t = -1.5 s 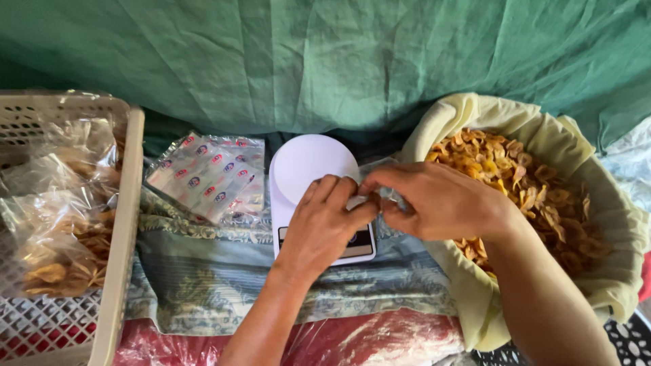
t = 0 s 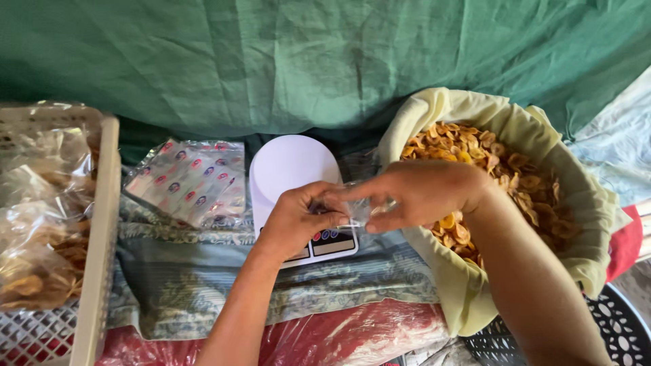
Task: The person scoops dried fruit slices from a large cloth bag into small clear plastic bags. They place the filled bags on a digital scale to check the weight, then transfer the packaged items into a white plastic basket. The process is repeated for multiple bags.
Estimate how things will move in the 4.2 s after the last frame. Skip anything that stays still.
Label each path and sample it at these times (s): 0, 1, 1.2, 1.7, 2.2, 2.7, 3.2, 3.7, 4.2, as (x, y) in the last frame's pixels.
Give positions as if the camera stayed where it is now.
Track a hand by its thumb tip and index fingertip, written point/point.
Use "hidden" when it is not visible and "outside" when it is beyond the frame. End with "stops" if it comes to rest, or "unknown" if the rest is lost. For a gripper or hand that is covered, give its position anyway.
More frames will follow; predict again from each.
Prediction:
small clear plastic bag: (353, 205) (367, 196) (367, 197) (367, 201) (376, 188) (378, 189) (375, 190) (372, 189) (375, 198)
pinch of dried fruit slices: hidden hidden (431, 164) (375, 205) hidden hidden hidden hidden hidden
pinch of dried fruit slices: hidden hidden hidden hidden hidden hidden hidden (445, 132) (389, 181)
left hand: (347, 222)/(347, 194) (366, 225)/(364, 203) (364, 226)/(361, 202) (357, 211)/(359, 200) (360, 205)/(371, 198) (363, 205)/(372, 198) (361, 205)/(369, 201) (359, 208)/(369, 200) (365, 212)/(372, 204)
right hand: (369, 235)/(328, 199) (433, 196)/(431, 187) (434, 163)/(431, 150) (380, 184)/(370, 190) (427, 166)/(425, 161) (450, 200)/(446, 191) (444, 203)/(448, 195) (450, 143)/(444, 136) (401, 182)/(396, 168)

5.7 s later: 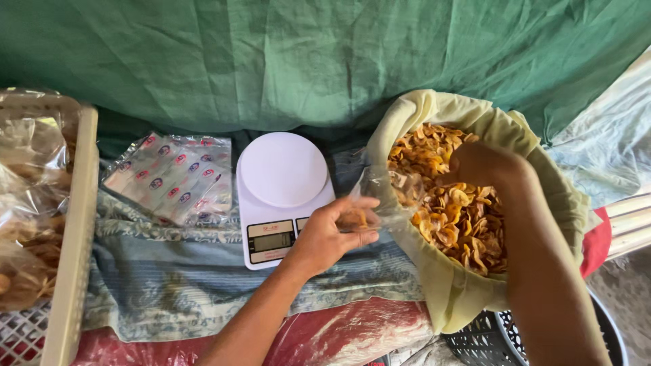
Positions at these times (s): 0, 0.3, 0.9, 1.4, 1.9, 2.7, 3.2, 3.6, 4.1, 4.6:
left hand: (375, 238)/(377, 205) (375, 237)/(377, 205) (373, 236)/(375, 204) (369, 234)/(371, 204) (371, 235)/(373, 204) (370, 230)/(372, 203) (368, 224)/(370, 208) stops
right hand: (441, 183)/(455, 177) (443, 186)/(453, 176) (443, 193)/(444, 176) (448, 188)/(444, 172) (433, 182)/(438, 176) (425, 214)/(397, 199) (431, 186)/(428, 171) (436, 177)/(440, 175) (459, 180)/(445, 159) (418, 208)/(396, 190)

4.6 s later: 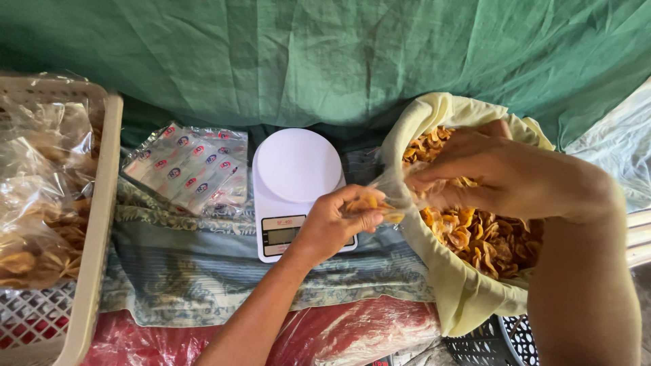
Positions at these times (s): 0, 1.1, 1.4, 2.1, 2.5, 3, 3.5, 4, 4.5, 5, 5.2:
right hand: (433, 205)/(410, 186) (451, 184)/(462, 184) (455, 179)/(463, 180) (414, 202)/(405, 189) (425, 200)/(417, 188) (465, 201)/(463, 186) (464, 191)/(463, 192) (433, 188)/(421, 175) (426, 182)/(414, 173) (449, 149)/(442, 141) (444, 170)/(448, 163)

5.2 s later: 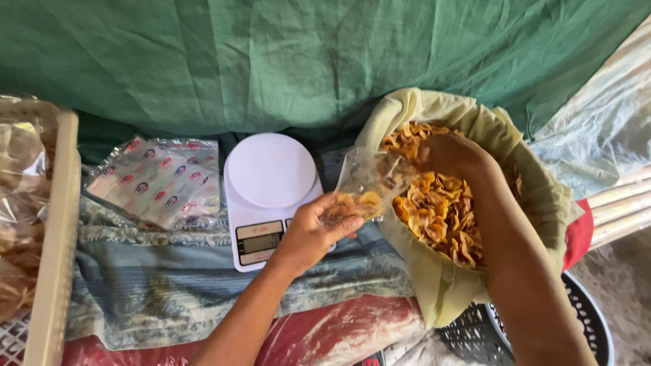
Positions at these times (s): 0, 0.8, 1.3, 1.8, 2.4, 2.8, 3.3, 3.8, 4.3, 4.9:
small clear plastic bag: (370, 186) (375, 188) (370, 188) (358, 195) (359, 199) (356, 188) (359, 189) stops
left hand: (359, 220)/(357, 202) (361, 221)/(359, 206) (361, 222)/(357, 206) (362, 225)/(359, 203) (365, 233)/(361, 198) (360, 224)/(355, 196) stops
right hand: (421, 166)/(424, 159) (420, 195)/(426, 180) (429, 170)/(427, 162) (369, 197)/(348, 190) (374, 185)/(355, 178) (393, 170)/(385, 160) (404, 172)/(398, 164) (394, 186)/(387, 173) (403, 176)/(406, 166) (382, 191)/(372, 175)

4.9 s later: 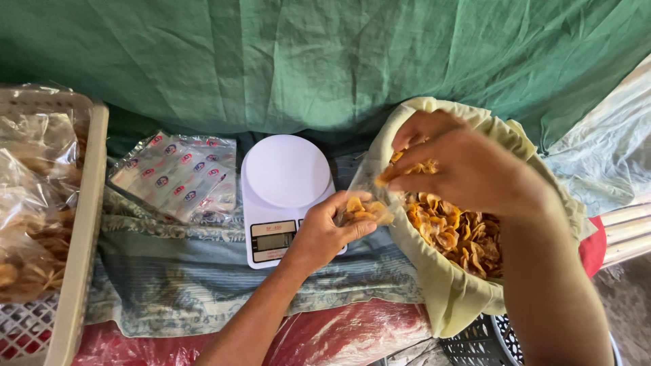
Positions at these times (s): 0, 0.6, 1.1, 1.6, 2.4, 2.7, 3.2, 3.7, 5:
right hand: (397, 193)/(388, 177) (386, 192)/(366, 180) (406, 180)/(404, 172) (403, 191)/(400, 178) (408, 186)/(408, 179) (418, 180)/(418, 172) (435, 147)/(429, 134) (392, 185)/(380, 169) (405, 194)/(401, 179)

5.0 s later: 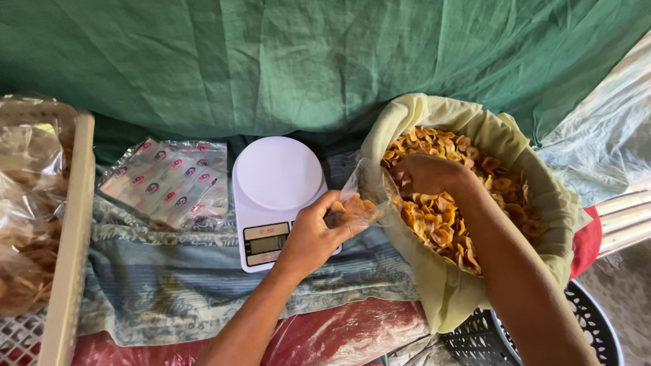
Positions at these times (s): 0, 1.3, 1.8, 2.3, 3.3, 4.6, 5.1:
small clear plastic bag: (365, 195) (364, 200) (362, 206) (365, 207) (368, 198) (359, 171) (355, 184)
left hand: (367, 225)/(355, 201) (369, 232)/(360, 204) (372, 232)/(364, 208) (371, 235)/(364, 210) (366, 230)/(364, 200) (347, 203)/(317, 157) (359, 218)/(346, 192)
right hand: (402, 193)/(397, 178) (443, 160)/(435, 148) (379, 197)/(363, 186) (389, 212)/(384, 197) (446, 159)/(440, 154) (378, 173)/(370, 161) (412, 195)/(406, 182)

